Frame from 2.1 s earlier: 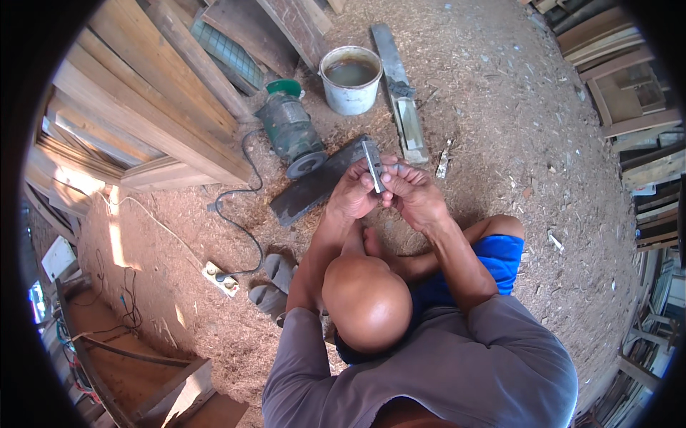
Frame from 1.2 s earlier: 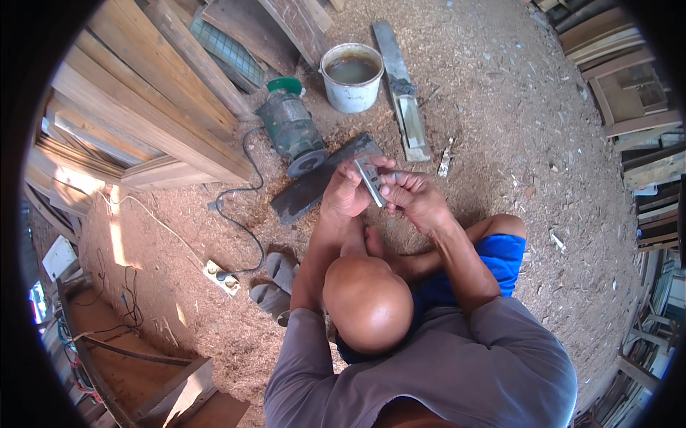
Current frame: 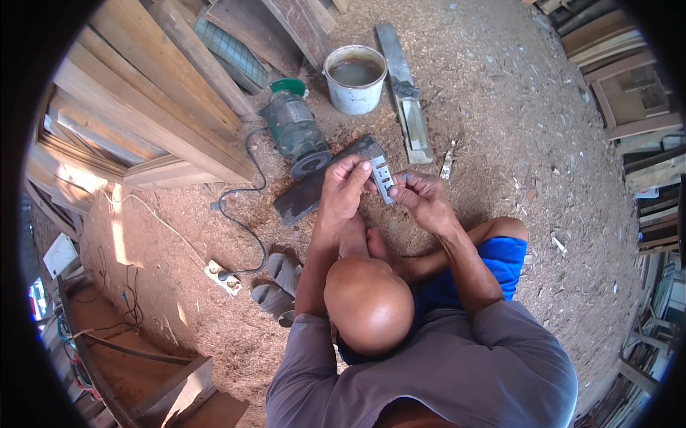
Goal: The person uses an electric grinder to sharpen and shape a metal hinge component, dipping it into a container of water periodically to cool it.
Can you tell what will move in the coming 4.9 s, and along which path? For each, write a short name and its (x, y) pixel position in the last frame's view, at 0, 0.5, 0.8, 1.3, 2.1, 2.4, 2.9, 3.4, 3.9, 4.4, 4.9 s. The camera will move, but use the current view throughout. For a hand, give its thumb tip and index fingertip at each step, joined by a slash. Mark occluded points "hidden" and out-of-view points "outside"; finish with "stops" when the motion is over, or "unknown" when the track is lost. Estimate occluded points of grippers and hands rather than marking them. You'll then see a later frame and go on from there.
slotted metal blade: (383, 180) (381, 179) (380, 180) (377, 183) (379, 169) (354, 184) (330, 183) (319, 181) stops
left hand: (367, 164)/(374, 167) (356, 160)/(373, 166) (362, 166)/(372, 159) (365, 173)/(369, 153) (359, 175)/(360, 173) (339, 193)/(339, 192) (322, 193)/(320, 192) (311, 190)/(309, 189) (307, 187)/(308, 188) stops
right hand: (393, 189)/(388, 187) (391, 191)/(384, 187) (391, 190)/(387, 187) (389, 190)/(386, 188) (396, 169)/(392, 172) (368, 184)/(366, 183) (343, 182)/(342, 181) (329, 178)/(331, 177) (326, 176)/(329, 175) stops

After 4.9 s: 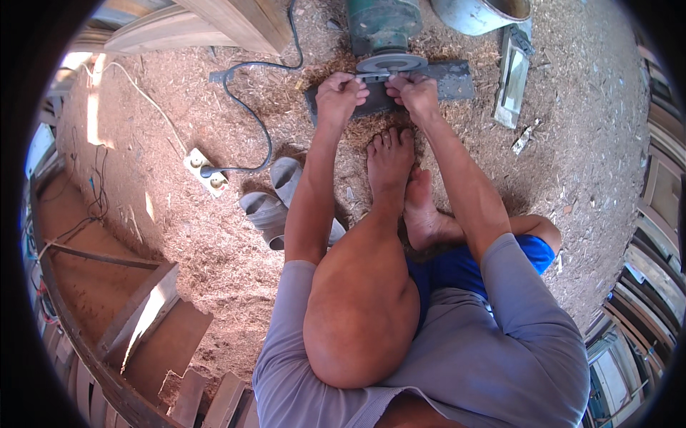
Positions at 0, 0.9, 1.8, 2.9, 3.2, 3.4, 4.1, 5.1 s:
slotted metal blade: (373, 78) (377, 77) (371, 79) (372, 78) (376, 77) (378, 78) (377, 77) (407, 126)
left hand: (359, 78)/(358, 80) (362, 78)/(362, 79) (354, 80)/(354, 80) (355, 79)/(354, 79) (359, 77)/(359, 78) (362, 77)/(361, 78) (360, 78)/(359, 77) (397, 106)/(404, 99)
right hand: (392, 77)/(391, 79) (397, 76)/(395, 79) (389, 77)/(390, 79) (390, 77)/(389, 78) (393, 75)/(392, 78) (395, 76)/(395, 78) (395, 77)/(395, 77) (418, 138)/(413, 133)

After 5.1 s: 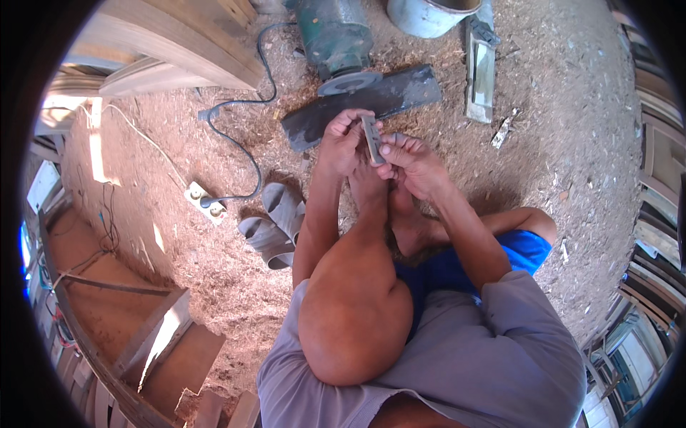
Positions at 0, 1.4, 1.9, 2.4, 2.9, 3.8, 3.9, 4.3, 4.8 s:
slotted metal blade: (373, 140) outside (342, 45) (407, 72) (416, 121) (405, 125) (403, 126) (396, 123) (379, 118)
left hand: (363, 123)/(369, 115) (339, 161)/(347, 145) (370, 165)/(381, 151) (383, 161)/(386, 134) (422, 140)/(415, 109) (409, 132)/(403, 119) (406, 131)/(401, 119) (401, 133)/(394, 119) (364, 125)/(358, 122)
right hand: (383, 150)/(379, 146) outside (359, 53)/(357, 47) (406, 79)/(406, 79) (425, 123)/(419, 124) (417, 120)/(406, 126) (414, 119)/(404, 124) (408, 120)/(400, 125) (396, 123)/(393, 119)

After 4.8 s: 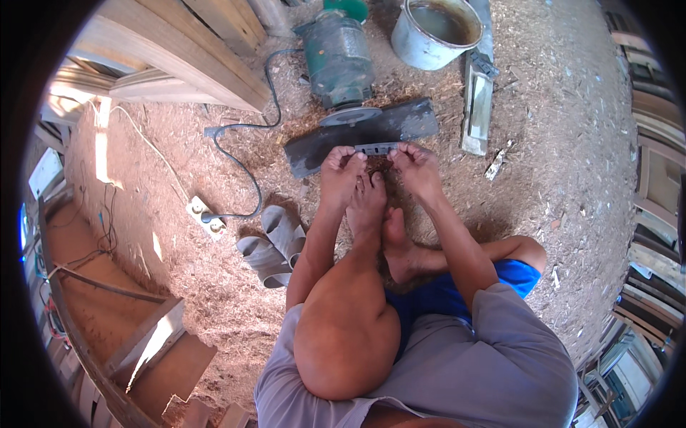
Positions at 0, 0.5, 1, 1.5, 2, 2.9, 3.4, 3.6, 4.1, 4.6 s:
slotted metal blade: (376, 149) (355, 137) (349, 129) (350, 128) (353, 127) (351, 126) (358, 126) stops
left hand: (362, 155)/(356, 152) (341, 143)/(338, 144) (335, 135)/(333, 137) (336, 129)/(336, 130) (339, 128)/(338, 129) (337, 128)/(337, 129) (344, 126)/(344, 127) stops
right hand: (392, 154)/(389, 150) (371, 139)/(371, 136) (364, 130)/(365, 127) (366, 126)/(368, 126) (369, 126)/(370, 124) (367, 125)/(368, 126) (374, 125)/(375, 123) stops

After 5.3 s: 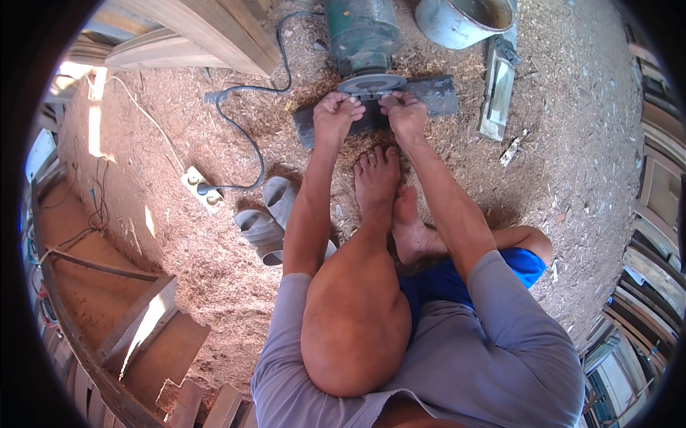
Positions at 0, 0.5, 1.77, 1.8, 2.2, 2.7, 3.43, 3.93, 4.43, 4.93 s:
slotted metal blade: (370, 96) (372, 97) (359, 98) (358, 98) (365, 97) (358, 130) (367, 150) (370, 148) (365, 149) (358, 151)
left hand: (353, 97)/(353, 99) (357, 97)/(357, 98) (341, 100)/(343, 101) (342, 100)/(343, 101) (349, 97)/(350, 99) (338, 126)/(339, 123) (359, 135)/(363, 132) (359, 136)/(363, 135) (356, 138)/(359, 136) (347, 137)/(351, 135)
right hand: (384, 97)/(386, 96) (388, 97)/(390, 95) (374, 98)/(375, 97) (374, 98)/(375, 98) (382, 96)/(383, 95) (386, 133)/(379, 130) (380, 157)/(375, 158) (384, 147)/(375, 156) (380, 146)/(371, 157) (371, 153)/(364, 154)

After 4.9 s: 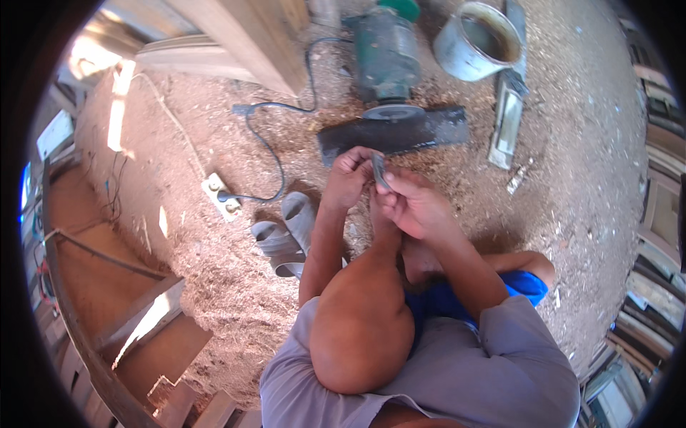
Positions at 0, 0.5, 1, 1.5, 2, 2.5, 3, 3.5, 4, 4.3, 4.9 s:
slotted metal blade: (379, 171) (385, 181) (390, 182) (395, 178) (422, 173) (453, 130) hidden hidden hidden hidden hidden
slotted metal blade: (242, 109) (242, 109) (245, 108) (235, 109) (203, 140) (332, 153) (549, 196) (562, 212) (550, 209) (544, 209) (541, 206)
left hand: (370, 158)/(373, 156) (233, 118)/(224, 119) (256, 114)/(231, 105) (243, 114)/(225, 111) (203, 148)/(205, 148) (304, 156)/(310, 151) (523, 182)/(530, 172) (537, 205)/(546, 193) (517, 199)/(528, 191) (519, 210)/(529, 199) (511, 198)/(517, 189)
right hand: (392, 174)/(386, 174) (393, 196)/(391, 188) (401, 194)/(400, 187) (403, 188)/(405, 183) (430, 184)/(432, 178) (460, 149)/(465, 143) (560, 214)/(555, 207) (574, 225)/(568, 222) (570, 221)/(565, 219) (564, 213)/(557, 217) (560, 219)/(556, 221)

